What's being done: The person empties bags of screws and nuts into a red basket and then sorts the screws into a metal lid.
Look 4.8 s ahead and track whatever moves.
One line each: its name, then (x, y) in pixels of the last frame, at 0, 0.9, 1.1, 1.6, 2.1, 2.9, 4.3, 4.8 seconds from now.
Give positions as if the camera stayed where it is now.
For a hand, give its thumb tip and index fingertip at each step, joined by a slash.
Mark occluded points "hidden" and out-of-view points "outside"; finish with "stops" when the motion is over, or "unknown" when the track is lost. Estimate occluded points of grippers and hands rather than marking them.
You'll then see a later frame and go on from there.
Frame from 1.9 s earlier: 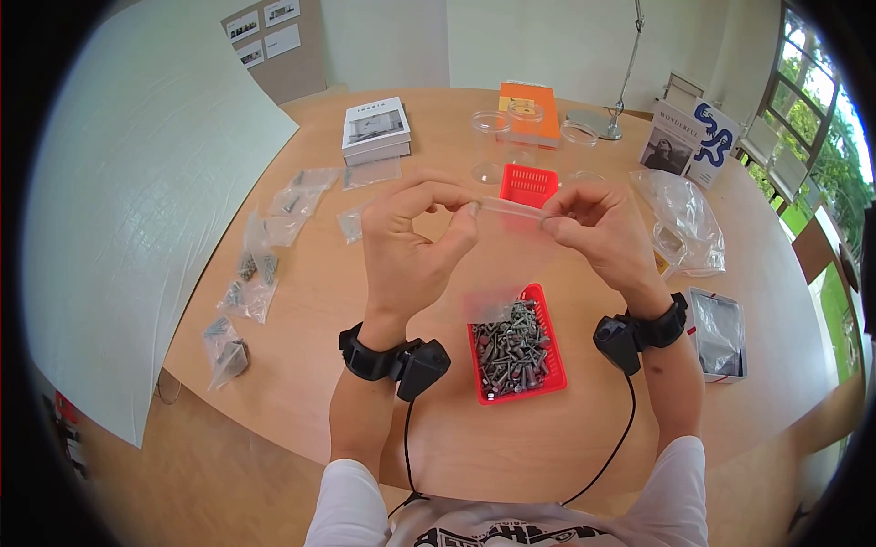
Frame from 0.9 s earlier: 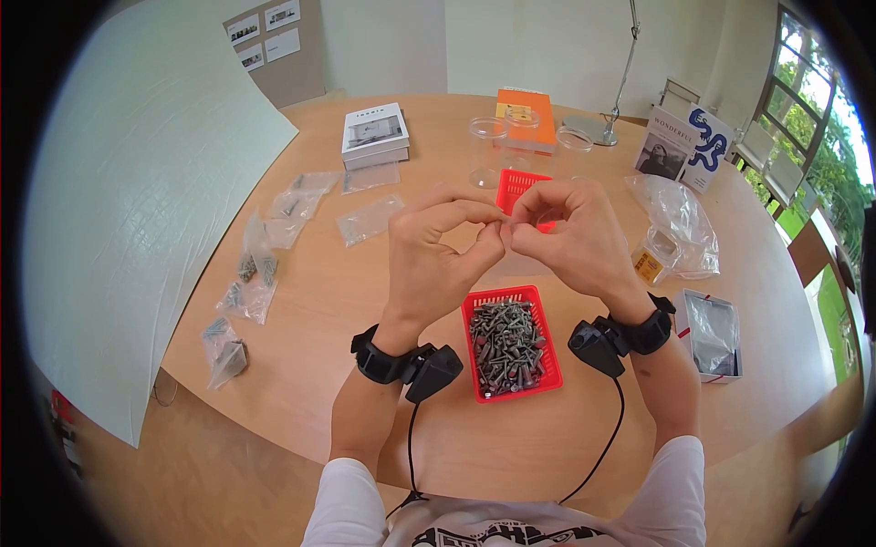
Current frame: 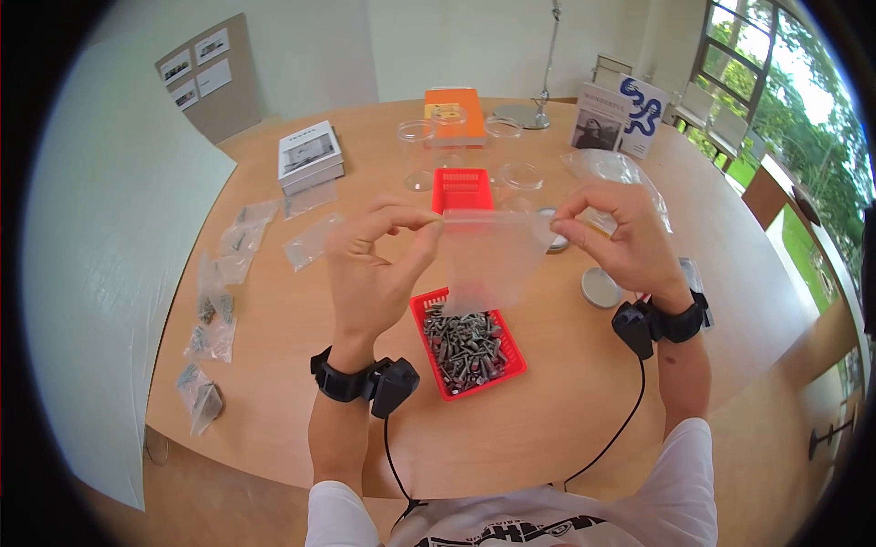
empty clear zip bag: (490, 260) (667, 293) (665, 293) (666, 290) stops
clear zip bag for silver screws: (216, 293) (216, 293) (216, 293) (216, 293) (218, 300) (390, 233) (475, 244) (480, 250)
left hand: (423, 228)/(424, 221) (409, 237)/(413, 228) (403, 229)/(405, 225) (286, 214)/(286, 213) (208, 281)/(198, 278) (354, 213)/(353, 213) (453, 209)/(458, 197) (459, 212)/(469, 194)
right hand: (562, 222)/(569, 222) (656, 288)/(657, 263) (648, 293)/(650, 270) (621, 244)/(616, 200) (500, 244)/(481, 201) (455, 218)/(453, 188) (474, 205)/(470, 215) (475, 210)/(471, 221)

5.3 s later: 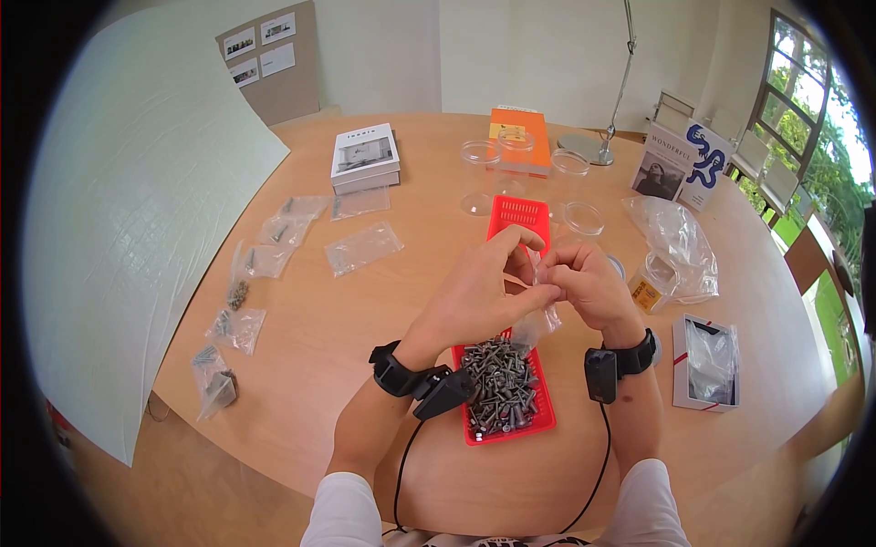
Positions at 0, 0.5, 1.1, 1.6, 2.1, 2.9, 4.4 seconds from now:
clear zip bag for silver screws: (537, 312) (530, 312) (506, 307) (519, 316) (516, 316) (518, 316) (524, 302)
left hand: (550, 295)/(542, 251) (544, 307)/(530, 270) (511, 278)/(472, 244) (527, 297)/(506, 290) (520, 296)/(504, 301) (524, 288)/(513, 278) (513, 281)/(509, 274)
right hand: (542, 271)/(536, 278) (533, 280)/(531, 283) (517, 266)/(519, 274) (527, 264)/(528, 280) (523, 279)/(527, 293) (526, 286)/(526, 291) (568, 259)/(559, 266)

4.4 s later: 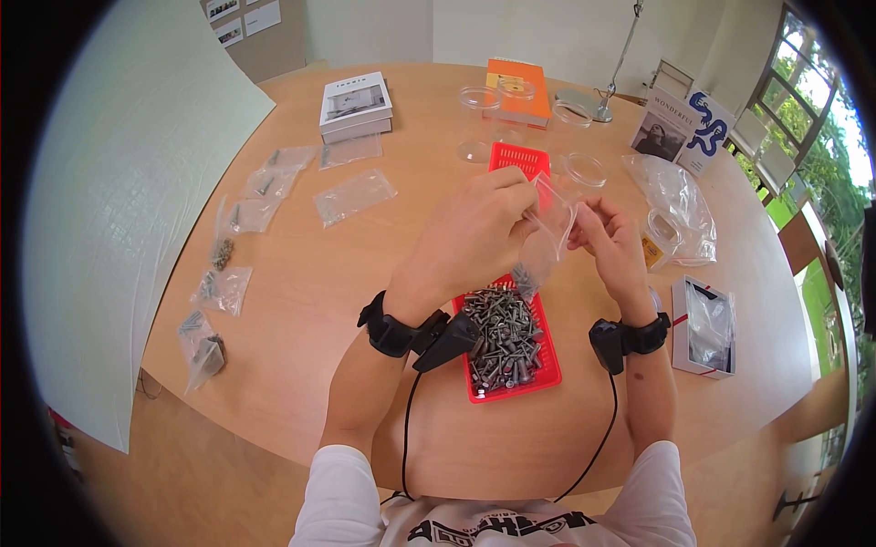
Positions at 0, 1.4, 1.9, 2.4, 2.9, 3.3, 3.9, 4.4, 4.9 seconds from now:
clear zip bag for silver screws: (542, 243) (516, 309) (500, 305) (502, 285) (494, 268) (504, 279) (509, 241) (536, 244) (534, 250)
left hand: (523, 224)/(520, 216) (458, 388)/(473, 367) (499, 329)/(496, 284) (513, 275)/(513, 263) (468, 238)/(467, 225) (515, 259)/(502, 215) (481, 213)/(474, 202) (548, 267)/(542, 253) (572, 259)/(569, 247)
right hand: (579, 205)/(568, 213) (570, 302)/(563, 287) (550, 325)/(544, 287) (581, 294)/(584, 272) (589, 264)/(589, 238) (545, 283)/(539, 268) (615, 266)/(612, 242) (593, 279)/(595, 256) (592, 267)/(591, 252)

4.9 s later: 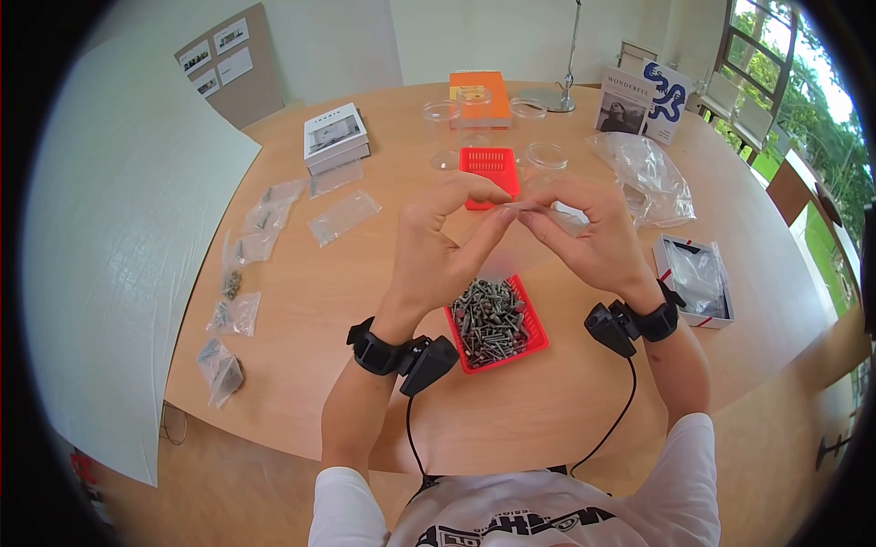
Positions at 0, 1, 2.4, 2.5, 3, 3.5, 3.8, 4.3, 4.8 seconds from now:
clear zip bag for silver screws: (515, 239) (526, 262) (702, 277) stops
clear zip bag for black screws: (226, 379) (226, 379) (226, 379) (226, 379) (226, 379) (226, 379) (226, 379) (226, 374) (255, 312)
left hand: (508, 213)/(504, 205) (497, 210)/(501, 206) outside outside/(505, 546) outside/(407, 540) outside (282, 481)/(271, 477) (216, 381)/(208, 376) (230, 295)/(223, 294)
right hand: (529, 219)/(527, 207) (601, 224)/(603, 224) (678, 257)/(683, 232) (647, 254)/(651, 229) (532, 234)/(528, 212) (501, 219)/(491, 195) (517, 214)/(504, 189) (529, 209)/(517, 185) (523, 211)/(512, 192)

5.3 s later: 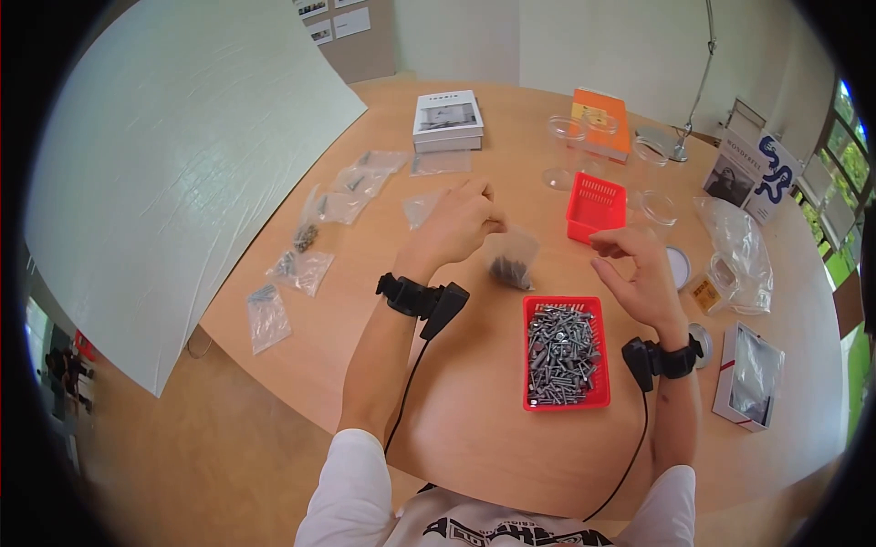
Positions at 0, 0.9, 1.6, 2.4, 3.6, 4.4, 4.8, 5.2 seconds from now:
clear zip bag for black screws: (511, 258) (545, 245) (548, 255) (549, 251) (618, 278) (611, 364) (601, 358) (600, 348)
left hand: (495, 225)/(500, 224) (531, 210)/(519, 209) (547, 225)/(532, 207) (533, 238)/(535, 219) (628, 231)/(622, 236) (547, 373)/(536, 352) (547, 373)/(548, 340) (537, 354)/(532, 346)
right hand: (596, 263)/(597, 240) (560, 218)/(563, 220) (552, 242)/(559, 238) (574, 221)/(584, 223) (605, 327)/(605, 275) (639, 391)/(648, 343) (630, 372)/(641, 325) (631, 363)/(635, 316)

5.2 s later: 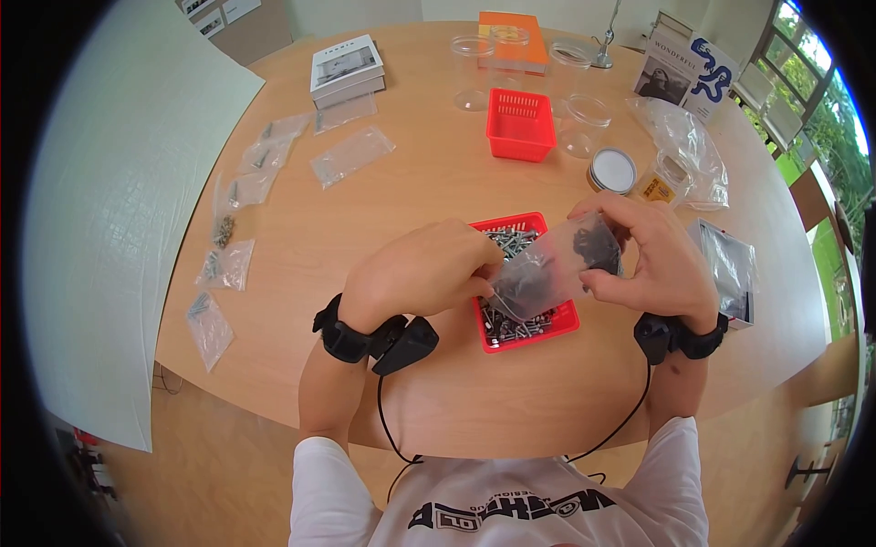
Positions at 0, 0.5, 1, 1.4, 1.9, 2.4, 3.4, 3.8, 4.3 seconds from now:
clear zip bag for black screws: (554, 268) (551, 260) (547, 262) (540, 270) (537, 262) (548, 237) (535, 245) (536, 215) (532, 257)
left hand: (483, 290)/(474, 282) (473, 288)/(470, 277) (478, 288)/(475, 269) (508, 278)/(493, 259) (493, 264)/(489, 253) (505, 257)/(493, 239) (522, 207)/(521, 188) (484, 161)/(489, 151) (505, 166)/(508, 159)
right hand: (595, 279)/(587, 224) (586, 260)/(588, 213) (580, 250)/(586, 230) (562, 250)/(566, 218) (571, 250)/(580, 209) (598, 217)/(614, 187) (578, 211)/(591, 177) (594, 188)/(592, 157) (557, 222)/(551, 209)

